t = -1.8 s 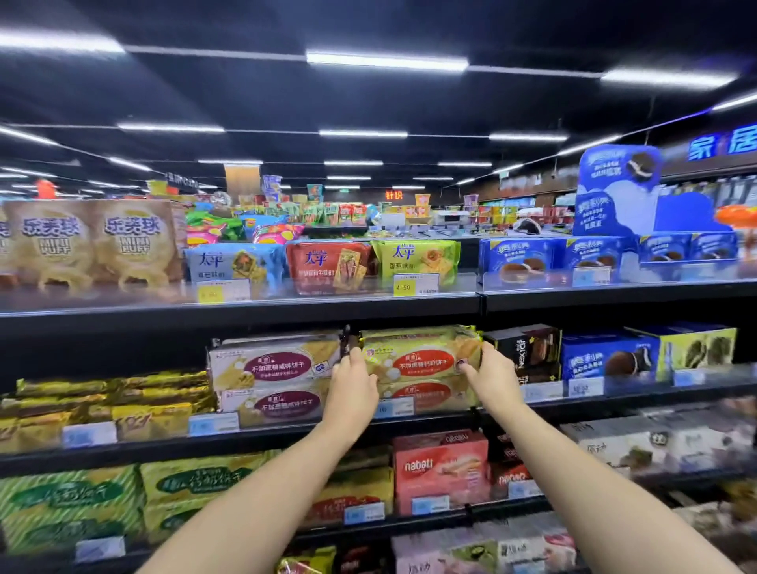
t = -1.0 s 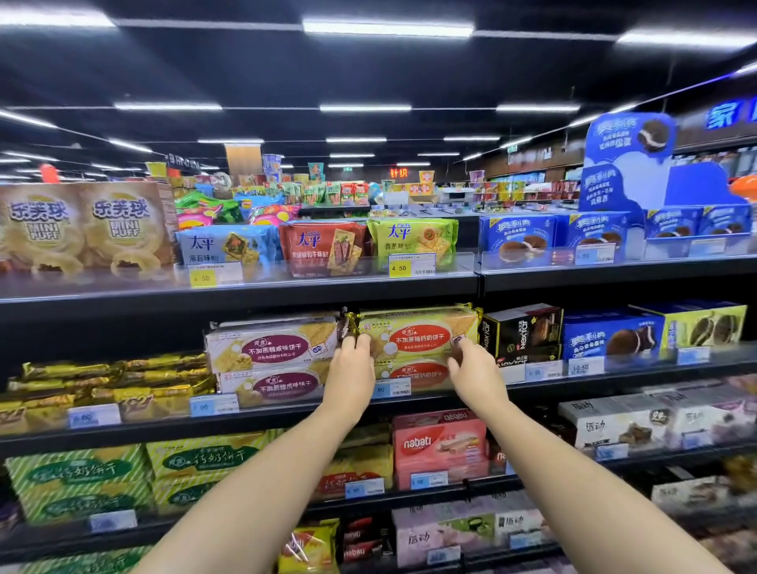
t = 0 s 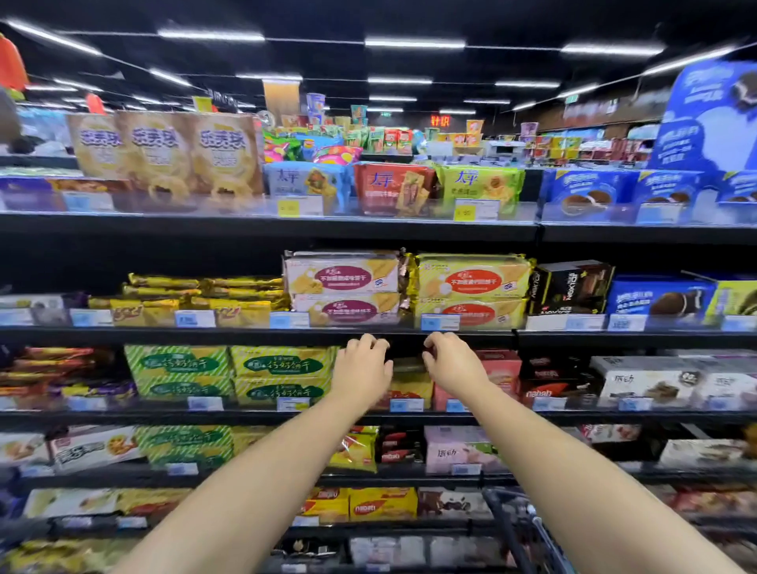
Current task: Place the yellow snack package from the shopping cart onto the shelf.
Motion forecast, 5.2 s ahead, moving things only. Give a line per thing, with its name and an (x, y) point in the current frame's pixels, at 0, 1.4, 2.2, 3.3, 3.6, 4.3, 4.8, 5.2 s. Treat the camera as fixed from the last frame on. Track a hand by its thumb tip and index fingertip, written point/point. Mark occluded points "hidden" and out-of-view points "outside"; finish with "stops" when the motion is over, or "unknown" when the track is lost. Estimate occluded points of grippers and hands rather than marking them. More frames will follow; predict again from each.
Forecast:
left hand: (391, 361)/(385, 345) outside outside outside outside outside outside outside
right hand: (424, 353)/(427, 345) outside outside outside outside outside outside outside

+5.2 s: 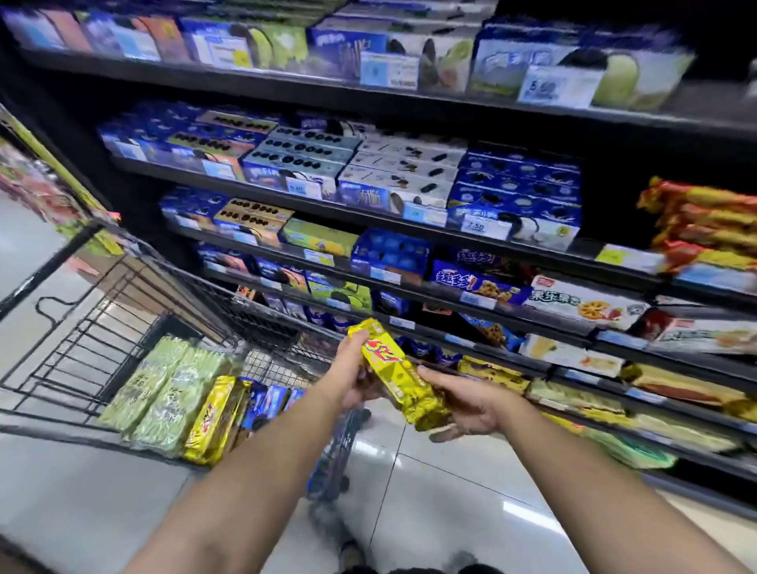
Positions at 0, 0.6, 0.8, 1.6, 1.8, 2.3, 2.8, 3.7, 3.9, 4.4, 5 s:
yellow 3+2 snack packages: (397, 373) (534, 367) (595, 373) outside outside outside outside outside outside outside outside
left hand: (371, 334)/(374, 346) (509, 337)/(493, 338) (574, 349)/(552, 343) outside outside outside outside outside outside outside outside
right hand: (416, 372)/(408, 397) (587, 385)/(590, 380) (676, 394)/(661, 402) outside outside outside outside outside outside outside outside

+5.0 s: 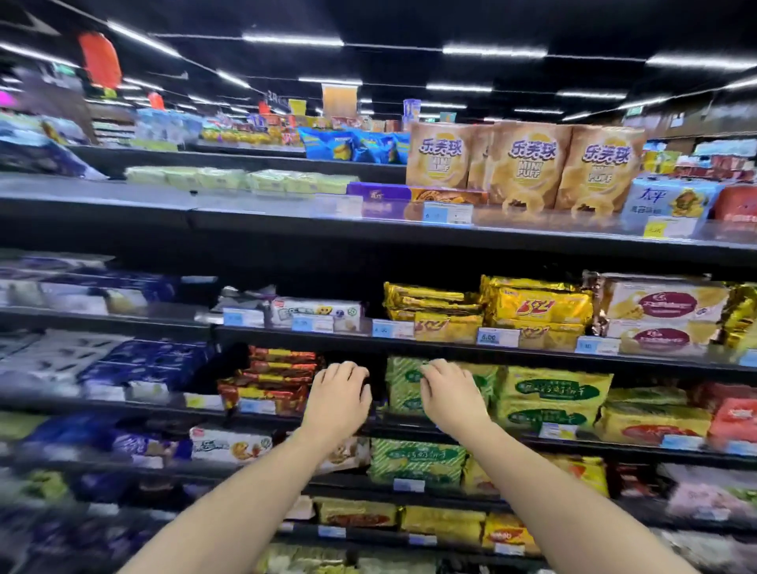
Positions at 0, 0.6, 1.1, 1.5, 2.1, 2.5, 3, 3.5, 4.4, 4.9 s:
yellow 3+2 snack packages: hidden outside outside outside outside outside outside outside outside (29, 513)
left hand: (368, 385)/(367, 374) outside outside outside outside outside outside outside outside outside
right hand: (424, 380)/(422, 370) (73, 487)/(76, 479) outside outside outside outside outside outside outside (48, 486)/(60, 494)

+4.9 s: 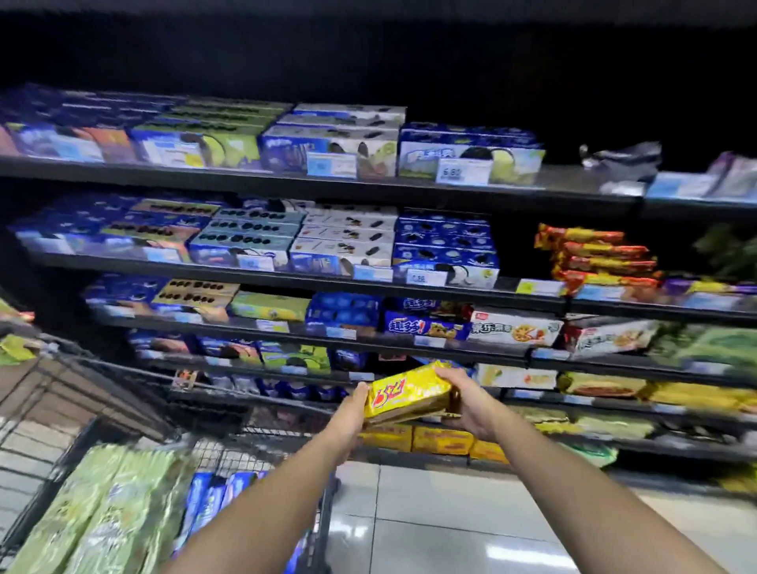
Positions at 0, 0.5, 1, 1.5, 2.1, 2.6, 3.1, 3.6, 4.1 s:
yellow 3+2 snack packages: (408, 393) (653, 401) outside outside outside outside outside outside hidden
left hand: (363, 384)/(380, 402) (627, 381)/(600, 388) outside outside outside outside outside (579, 281)/(559, 263) (235, 462)/(227, 455)
right hand: (434, 372)/(433, 378) (721, 399)/(702, 402) outside outside outside outside outside (629, 264)/(617, 236) (287, 402)/(270, 387)

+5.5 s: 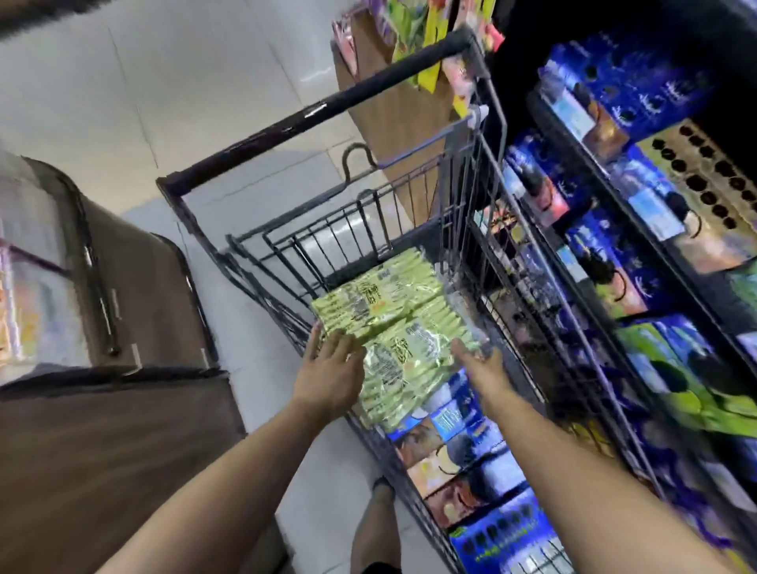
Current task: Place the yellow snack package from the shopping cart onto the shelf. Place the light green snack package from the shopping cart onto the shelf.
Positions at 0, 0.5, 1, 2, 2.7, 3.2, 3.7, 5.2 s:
light green dry cake package: (412, 356) (409, 353) (435, 359) outside hidden hidden hidden hidden
left hand: (363, 364)/(362, 349) (364, 371)/(364, 360) (365, 343)/(367, 335) outside unknown
right hand: (450, 339)/(487, 347) (435, 325)/(482, 336) (465, 350)/(460, 357) outside unknown

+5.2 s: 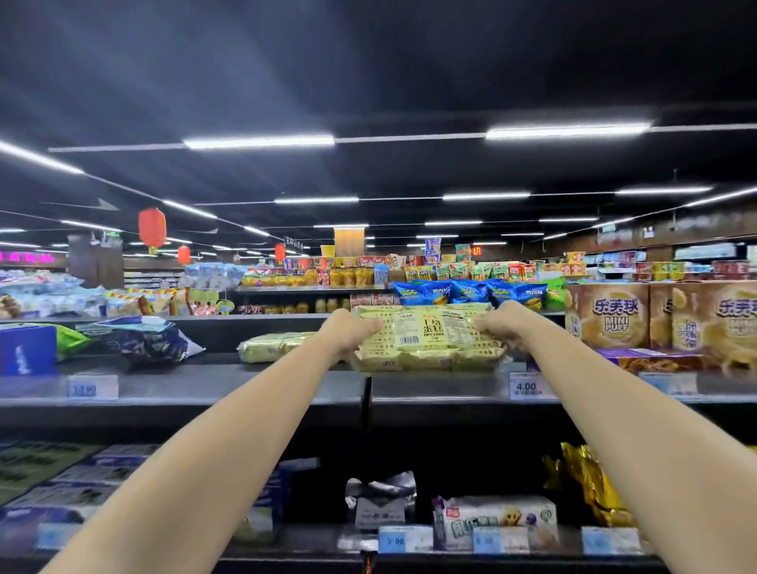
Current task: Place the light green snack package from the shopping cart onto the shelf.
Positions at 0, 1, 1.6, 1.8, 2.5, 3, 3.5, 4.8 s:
light green dry cake package: (426, 335) (422, 359) hidden hidden hidden hidden hidden hidden
left hand: (381, 324)/(367, 336) (237, 554)/(242, 527) outside unknown
right hand: (487, 330)/(488, 338) (287, 536)/(288, 512) outside outside outside outside outside outside

